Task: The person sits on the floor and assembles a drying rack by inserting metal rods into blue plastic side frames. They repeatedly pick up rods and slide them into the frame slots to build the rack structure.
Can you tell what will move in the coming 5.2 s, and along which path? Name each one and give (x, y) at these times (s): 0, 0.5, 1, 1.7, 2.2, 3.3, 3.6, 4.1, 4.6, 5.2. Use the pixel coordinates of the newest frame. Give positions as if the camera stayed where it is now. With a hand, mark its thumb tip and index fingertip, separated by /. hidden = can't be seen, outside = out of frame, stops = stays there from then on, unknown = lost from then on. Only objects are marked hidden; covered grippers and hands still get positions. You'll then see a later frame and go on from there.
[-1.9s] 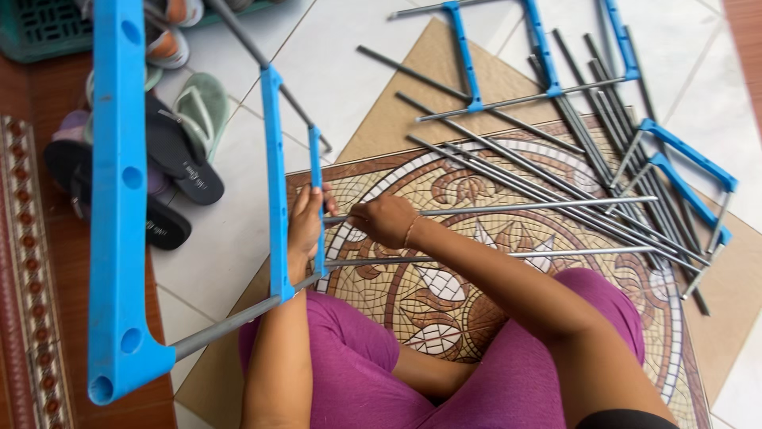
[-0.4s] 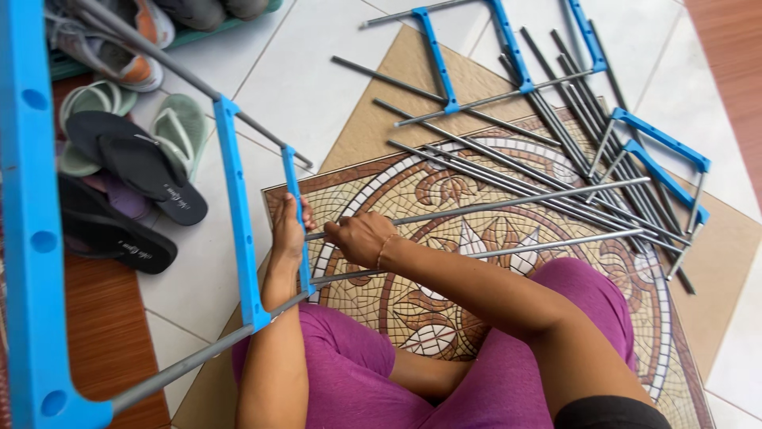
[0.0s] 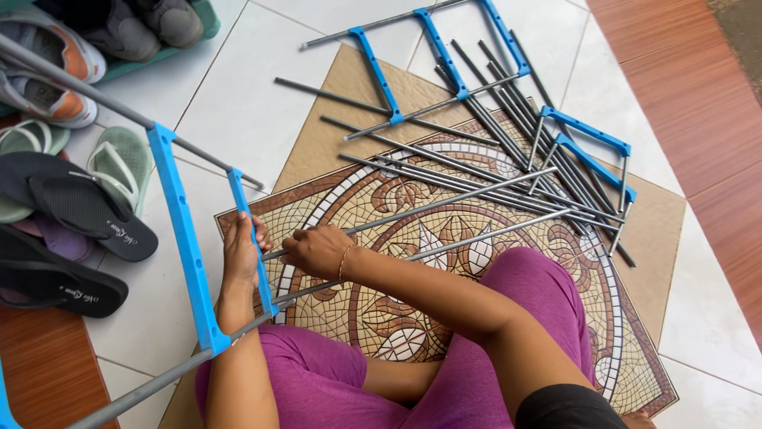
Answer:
blue plastic and metal rack side frame: (187, 238) (202, 224) (207, 225) (243, 227) (237, 230) (211, 224) (198, 218) (188, 222) (183, 231) (218, 223)
gray metal rod: (408, 213) (398, 216) (401, 216) (397, 232) (397, 230) (408, 223) (393, 219) (392, 218) (413, 216) (433, 226)
gray metal rod: (498, 188) (498, 188) (498, 188) (498, 188) (500, 180) (484, 131) (537, 146) (555, 197) (468, 240) (452, 198)
right hand: (284, 262)/(294, 250) (330, 240)/(340, 237) (342, 220)/(340, 203) (425, 181)/(425, 177) (423, 177)/(421, 176) (386, 135)/(372, 122) (411, 165)/(400, 159) (413, 205)/(406, 201) (382, 235)/(369, 226) (346, 212)/(356, 206)

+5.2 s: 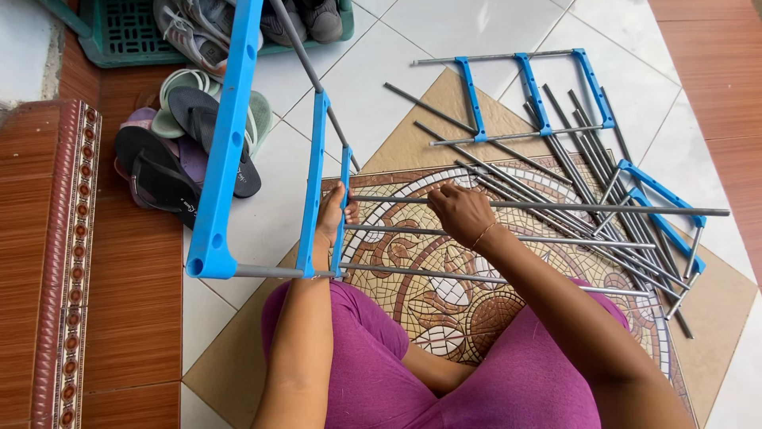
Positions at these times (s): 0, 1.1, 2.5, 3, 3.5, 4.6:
blue plastic and metal rack side frame: (314, 185) (280, 191) (285, 192) (286, 193) (289, 194) (297, 201)
gray metal rod: (500, 237) (517, 236) (510, 232) (510, 231) (513, 231) (503, 219)
gray metal rod: (538, 205) (518, 200) (503, 194) (505, 203) (503, 183) (501, 185)
left hand: (339, 180)/(350, 197) (336, 183)/(348, 178) stops
right hand: (428, 202)/(436, 200) (415, 199)/(403, 187) (413, 197)/(404, 189) (413, 201)/(405, 192) (420, 197)/(412, 182) (400, 187)/(412, 200)

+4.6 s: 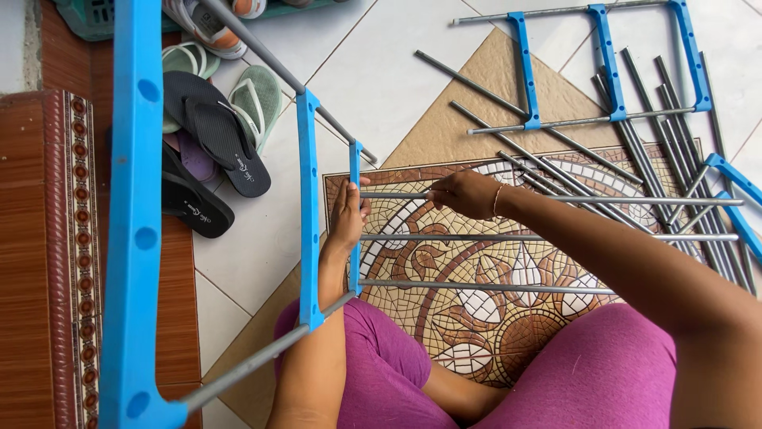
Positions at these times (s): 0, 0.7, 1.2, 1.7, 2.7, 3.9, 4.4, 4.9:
blue plastic and metal rack side frame: (310, 209) (314, 217) (310, 223) (310, 215) (331, 200) (308, 192) (251, 214) (272, 199)
gray metal rod: (548, 237) (546, 224) (532, 224) (523, 225) (466, 241) (474, 232) (552, 224) (509, 256)
gray metal rod: (550, 199) (556, 166) (525, 193) (524, 174) (468, 198) (471, 191) (554, 162) (516, 207)
left hand: (351, 181)/(371, 184) (346, 182)/(363, 196) (350, 180)/(361, 196) (358, 179)/(365, 200) (348, 181)/(349, 199) (335, 195)/(344, 186) (333, 200)/(347, 196) (340, 195)/(346, 202)
right hand: (426, 195)/(439, 207) (430, 194)/(425, 173) (411, 197)/(430, 202) (411, 194)/(425, 188) (645, 248)/(636, 246) (656, 233)/(652, 229) (749, 247)/(679, 219) outside/(705, 215)

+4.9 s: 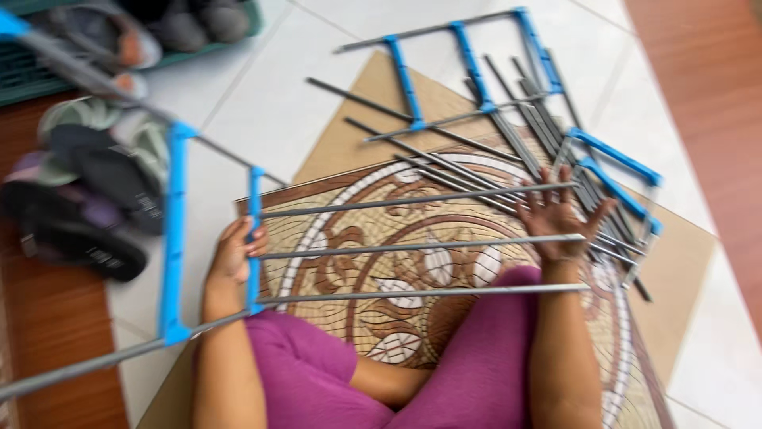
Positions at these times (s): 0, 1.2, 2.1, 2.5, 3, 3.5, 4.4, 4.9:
blue plastic and metal rack side frame: (175, 232) (166, 231) (237, 217) (241, 219) (233, 224) (232, 221) (271, 229) (211, 252)
gray metal rod: (423, 245) (388, 233) (390, 246) (407, 248) (414, 252) (411, 251) (396, 227) (432, 242)
gray metal rod: (419, 199) (382, 189) (395, 204) (405, 205) (417, 207) (412, 207) (382, 189) (426, 194)
gray metal rod: hidden (518, 197) (475, 183) (427, 187) (420, 186) (423, 188) (423, 182) (449, 167)
left hand: (248, 217)/(256, 223) (240, 206)/(251, 214) (251, 205)/(264, 215) (254, 206)/(268, 218) (257, 205)/(269, 217) (255, 202)/(268, 214) (262, 190)/(240, 171) (269, 199)/(263, 174)
right hand: (617, 201)/(563, 175) (527, 199)/(530, 200) (424, 180)/(422, 176) (381, 190)/(377, 182) (380, 190)/(376, 181) (378, 190)/(375, 181) (347, 186)/(336, 177) (343, 187)/(333, 166)

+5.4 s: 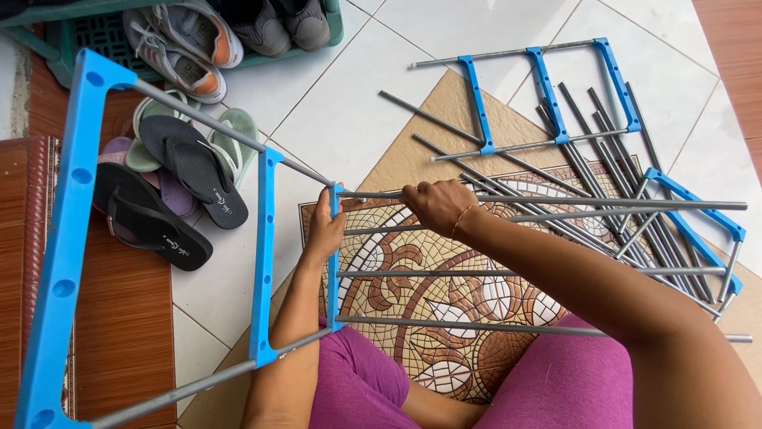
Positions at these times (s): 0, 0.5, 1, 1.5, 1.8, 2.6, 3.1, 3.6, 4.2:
blue plastic and metal rack side frame: (264, 256) (280, 259) (292, 258) (286, 257) (289, 258) (309, 241) (317, 237) (368, 290) (337, 252)
gray metal rod: (530, 273) (516, 287) (498, 290) (514, 278) (510, 279) (445, 266) (445, 263) (503, 311) (491, 309)
gray metal rod: (524, 218) (512, 236) (502, 242) (509, 227) (508, 229) (444, 227) (440, 223) (501, 272) (490, 269)
gray metal rod: (542, 200) (527, 193) (515, 207) (514, 193) (509, 198) (443, 188) (430, 185) (467, 210) (467, 204)
left hand: (340, 213)/(340, 184) (344, 217)/(339, 182) (346, 218)/(340, 184) (343, 216)/(337, 178) (343, 215)/(337, 176) (332, 209)/(320, 179) (320, 203)/(290, 181) (386, 353)/(339, 325) (334, 309)/(328, 295)
right hand: (406, 204)/(415, 196) (402, 194)/(417, 208) (405, 197)/(423, 216) (395, 196)/(407, 196) (389, 195)/(403, 202) (563, 280)/(569, 273) (557, 262)/(560, 257) (539, 260)/(536, 254) (543, 260)/(540, 257)

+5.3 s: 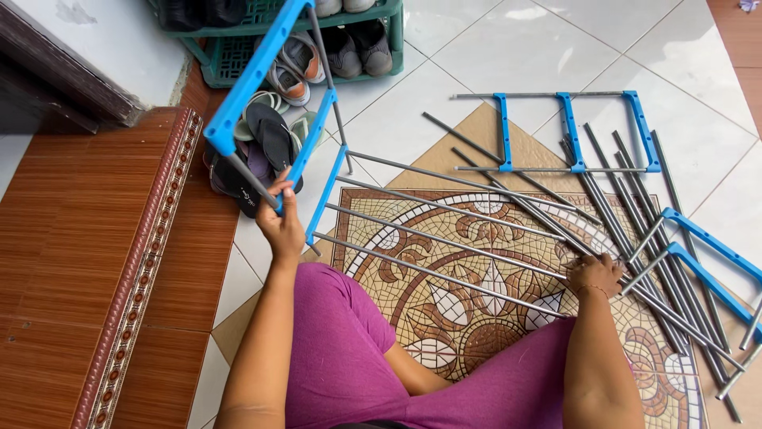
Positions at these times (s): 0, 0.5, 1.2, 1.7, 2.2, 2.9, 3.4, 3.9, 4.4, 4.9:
blue plastic and metal rack side frame: (305, 149) (333, 159) (334, 160) (338, 157) (340, 154) (340, 154) (340, 154) (340, 154) (344, 152) (344, 149)
gray metal rod: hidden hidden (645, 284) (593, 257) (504, 230) (462, 269) (462, 269) (503, 291) (477, 282) (464, 273)
left hand: (289, 188)/(293, 184) (319, 200)/(321, 196) (317, 210)/(307, 192) (311, 217)/(307, 191) (369, 244)/(357, 223) (371, 241)/(379, 241) (350, 240)/(357, 242) (364, 247)/(364, 244) (324, 218)/(319, 191) (322, 212)/(319, 192)
right hand: (577, 262)/(581, 254) (579, 266)/(602, 264) (619, 289)/(635, 280) (602, 267)/(598, 257) (526, 249)/(524, 236) (468, 278)/(469, 256) (455, 273)/(448, 258) (453, 277)/(443, 262) (428, 263)/(425, 248) (418, 256)/(409, 234)

